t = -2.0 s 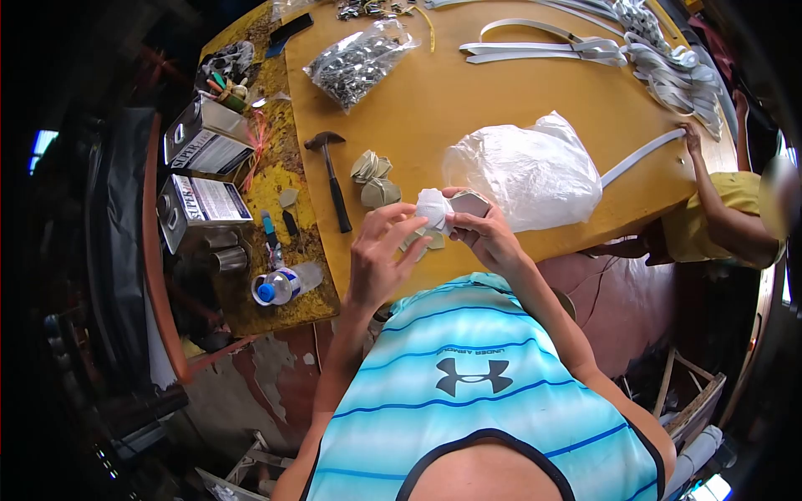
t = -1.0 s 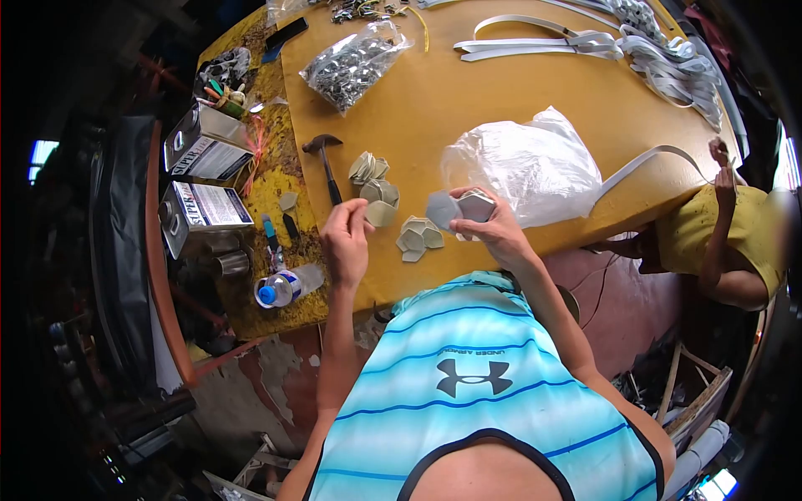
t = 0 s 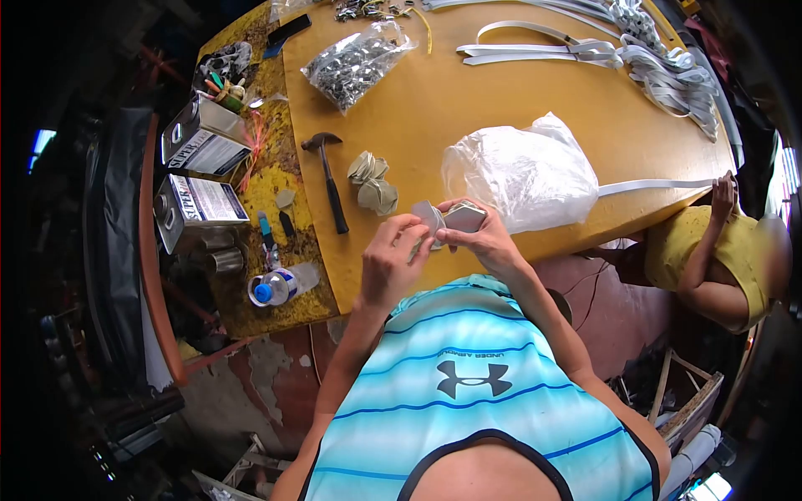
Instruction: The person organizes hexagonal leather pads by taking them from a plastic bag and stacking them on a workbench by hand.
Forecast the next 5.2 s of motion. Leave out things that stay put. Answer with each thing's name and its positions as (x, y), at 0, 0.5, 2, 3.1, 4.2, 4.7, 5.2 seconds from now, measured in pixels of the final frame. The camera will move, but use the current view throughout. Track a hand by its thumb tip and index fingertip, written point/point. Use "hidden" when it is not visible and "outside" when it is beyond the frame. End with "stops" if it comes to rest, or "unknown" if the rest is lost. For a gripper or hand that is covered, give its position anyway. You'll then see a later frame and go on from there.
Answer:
stack of hexagonal leather pads: (465, 218) (471, 215) (484, 201) (466, 209) (468, 210) (482, 205) (461, 217)
hexagonal leather pad: (426, 217) (368, 205) hidden hidden hidden hidden hidden
hexagonal leather pad: hidden (433, 222) (383, 205) hidden hidden hidden hidden
hexagonal leather pad: hidden hidden (444, 199) (428, 206) (430, 209) (395, 221) hidden
hexagonal leather pad: hidden hidden hidden hidden hidden (440, 196) (417, 220)
left hand: (429, 241)/(426, 229) (352, 212)/(349, 213) (360, 207)/(362, 204) (422, 219)/(419, 212) (428, 225)/(420, 212) (384, 222)/(379, 213) (406, 212)/(404, 207)
right hand: (440, 235)/(439, 213) (447, 229)/(448, 211) (463, 203)/(460, 191) (445, 212)/(442, 203) (445, 216)/(447, 204) (462, 204)/(464, 194) (443, 217)/(437, 208)

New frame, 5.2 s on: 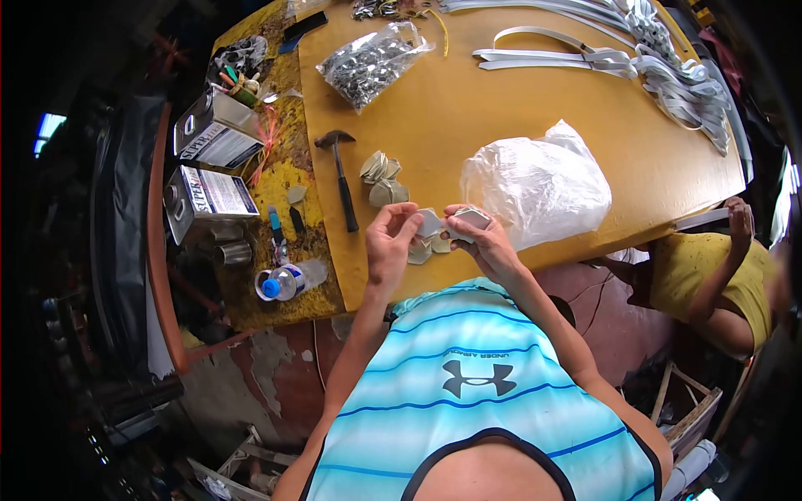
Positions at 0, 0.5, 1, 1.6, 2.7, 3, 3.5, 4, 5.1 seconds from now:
stack of hexagonal leather pads: (471, 222) (473, 213) (452, 223) (449, 222) (451, 223) (453, 224) (459, 231) (462, 229) (489, 224)
hexagonal leather pad: hidden hidden hidden hidden hidden hidden (431, 218) (440, 212) (407, 204)
left hand: (417, 215)/(415, 210) (439, 253)/(430, 244) (451, 239)/(439, 208) (452, 247)/(444, 223) (430, 225)/(432, 222) (448, 241)/(441, 226) (417, 218)/(420, 220) (431, 225)/(427, 222) (394, 214)/(389, 206)
right hand: (454, 221)/(448, 212) (493, 193)/(464, 188) (450, 223)/(439, 206) (462, 216)/(442, 200) (468, 209)/(438, 198) (470, 209)/(442, 198) (469, 216)/(438, 205) (442, 225)/(446, 222) (470, 218)/(467, 210)

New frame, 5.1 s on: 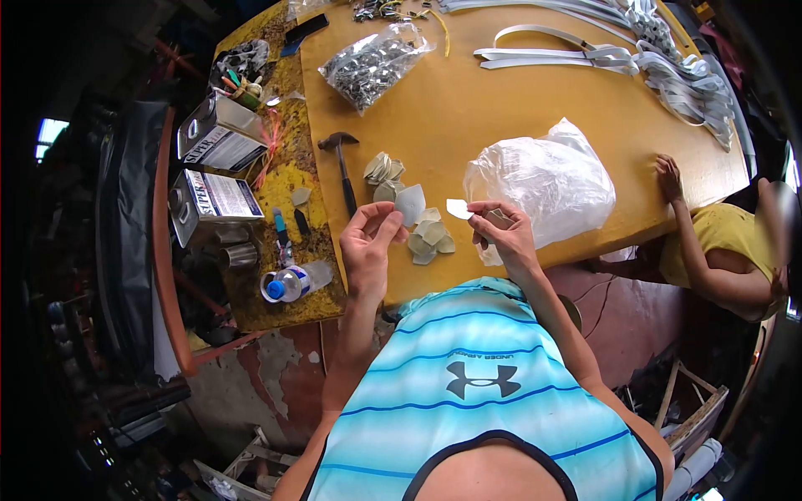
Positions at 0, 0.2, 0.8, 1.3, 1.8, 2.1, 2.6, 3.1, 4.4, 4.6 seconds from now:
stack of hexagonal leather pads: (493, 223) (497, 222) (505, 214) (506, 219) (496, 227) (470, 230) (471, 224) (452, 225) (483, 221) (457, 245)
hexagonal leather pad: (410, 204) (415, 205) (416, 209) (367, 211) (430, 242) hidden hidden hidden hidden hidden
hexagonal leather pad: (459, 208) (456, 207) (471, 194) (474, 200) (459, 213) (425, 218) (427, 219) hidden hidden hidden
left hand: (397, 214)/(392, 206) (403, 215)/(398, 207) (401, 218)/(399, 212) (362, 231)/(346, 222) (429, 248)/(426, 238) (420, 224)/(414, 218) (436, 252)/(426, 242) (447, 237)/(443, 229) (411, 264)/(406, 254) (423, 267)/(417, 255)
right hand: (473, 217)/(470, 209) (473, 219)/(469, 210) (480, 211)/(488, 186) (485, 213)/(490, 193) (473, 223)/(476, 205) (466, 215)/(454, 208) (488, 203)/(459, 195) (465, 204)/(441, 197) (465, 224)/(466, 215) (451, 250)/(457, 241)

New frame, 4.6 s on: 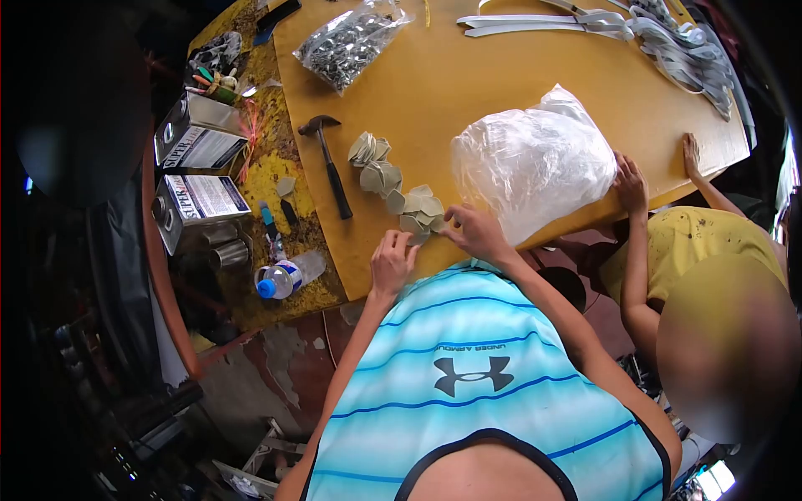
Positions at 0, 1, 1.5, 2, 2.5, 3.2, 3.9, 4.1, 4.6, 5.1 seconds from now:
stack of hexagonal leather pads: (451, 224) (473, 232) (472, 231) (469, 229) (472, 224) (471, 223) (470, 208) (447, 214) (434, 212) (461, 192)
hexagonal leather pad: hidden (443, 215) (441, 213) (439, 215) (434, 214) (434, 213) (424, 204) hidden hidden hidden
hexagonal leather pad: hidden hidden hidden hidden hidden hidden hidden hidden (426, 216) (398, 200)
left hand: (416, 249)/(410, 237) (417, 247)/(412, 239) (417, 243)/(410, 237) (425, 207)/(427, 203) (422, 205)/(421, 202) (422, 210)/(420, 205) (424, 240)/(421, 235) (444, 226)/(434, 218) (420, 214)/(422, 213) (376, 203)/(378, 201)
right hand: (444, 230)/(450, 220) (465, 212)/(454, 224) (464, 213)/(452, 219) (460, 212)/(449, 221) (453, 214)/(443, 219) (451, 213)/(444, 215) (485, 190)/(459, 184) (469, 192)/(437, 189) (437, 222)/(416, 193) (470, 189)/(449, 173)

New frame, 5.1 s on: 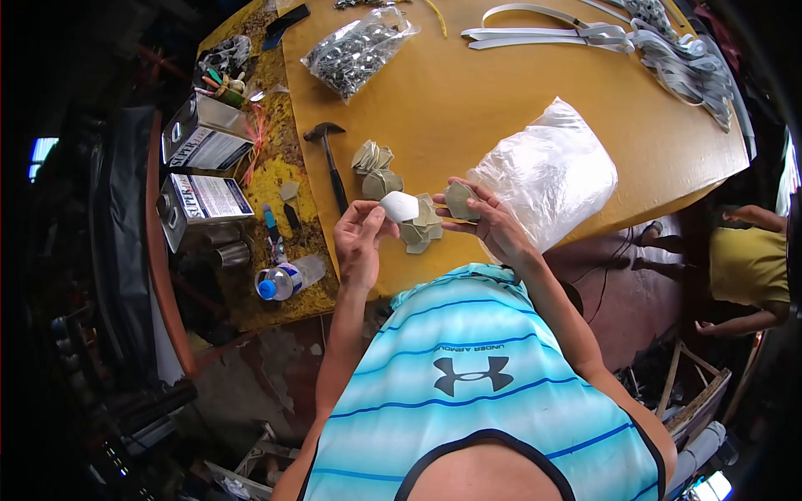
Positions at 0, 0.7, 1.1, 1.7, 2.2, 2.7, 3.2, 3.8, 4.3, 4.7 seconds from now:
stack of hexagonal leather pads: (461, 200) (446, 205) (438, 215) (462, 187) (456, 193) (441, 217) (432, 209) (428, 207) (433, 208) (472, 183)
hexagonal leather pad: (400, 207) (418, 211) hidden hidden hidden hidden hidden hidden hidden hidden
hexagonal leather pad: hidden hidden hidden (432, 231) (411, 233) hidden hidden hidden hidden hidden
left hand: (378, 209)/(380, 207) (420, 221)/(417, 209) (428, 214)/(422, 211) (424, 253)/(423, 253) (400, 213)/(396, 210) (428, 209)/(424, 202) (426, 211)/(416, 208) (434, 218)/(426, 211) (429, 222)/(427, 215) (401, 229)/(398, 223)
right hand: (471, 197)/(450, 182) (456, 205)/(446, 201) (449, 212)/(437, 210) (479, 187)/(464, 183) (469, 197)/(457, 196) (447, 213)/(441, 208) (443, 209)/(435, 204) (444, 220)/(436, 209) (450, 216)/(441, 207) (495, 174)/(483, 178)

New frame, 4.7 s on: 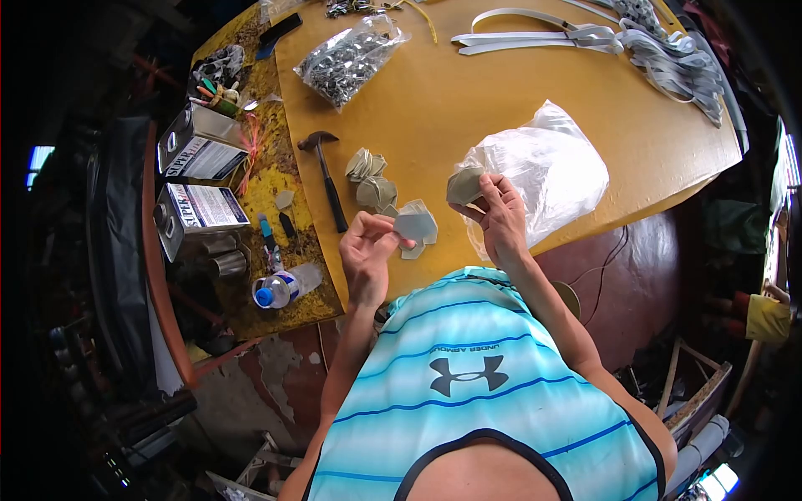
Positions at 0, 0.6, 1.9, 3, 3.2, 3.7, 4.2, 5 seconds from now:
stack of hexagonal leather pads: (465, 187) (454, 191) (486, 164) (458, 181) (453, 183) (424, 201) (472, 172) (428, 204)
left hand: (395, 234)/(393, 228) (405, 247)/(404, 241) (386, 229)/(387, 225) (400, 233)/(398, 226) (417, 242)/(410, 235) (426, 215)/(424, 209) (394, 219)/(397, 218) (434, 226)/(422, 210)
right hand: (487, 177)/(475, 181) (474, 184)/(464, 185) (516, 159)/(506, 160) (482, 175)/(473, 177) (470, 187)/(470, 184) (434, 224)/(436, 203) (495, 168)/(487, 170) (450, 200)/(450, 201)

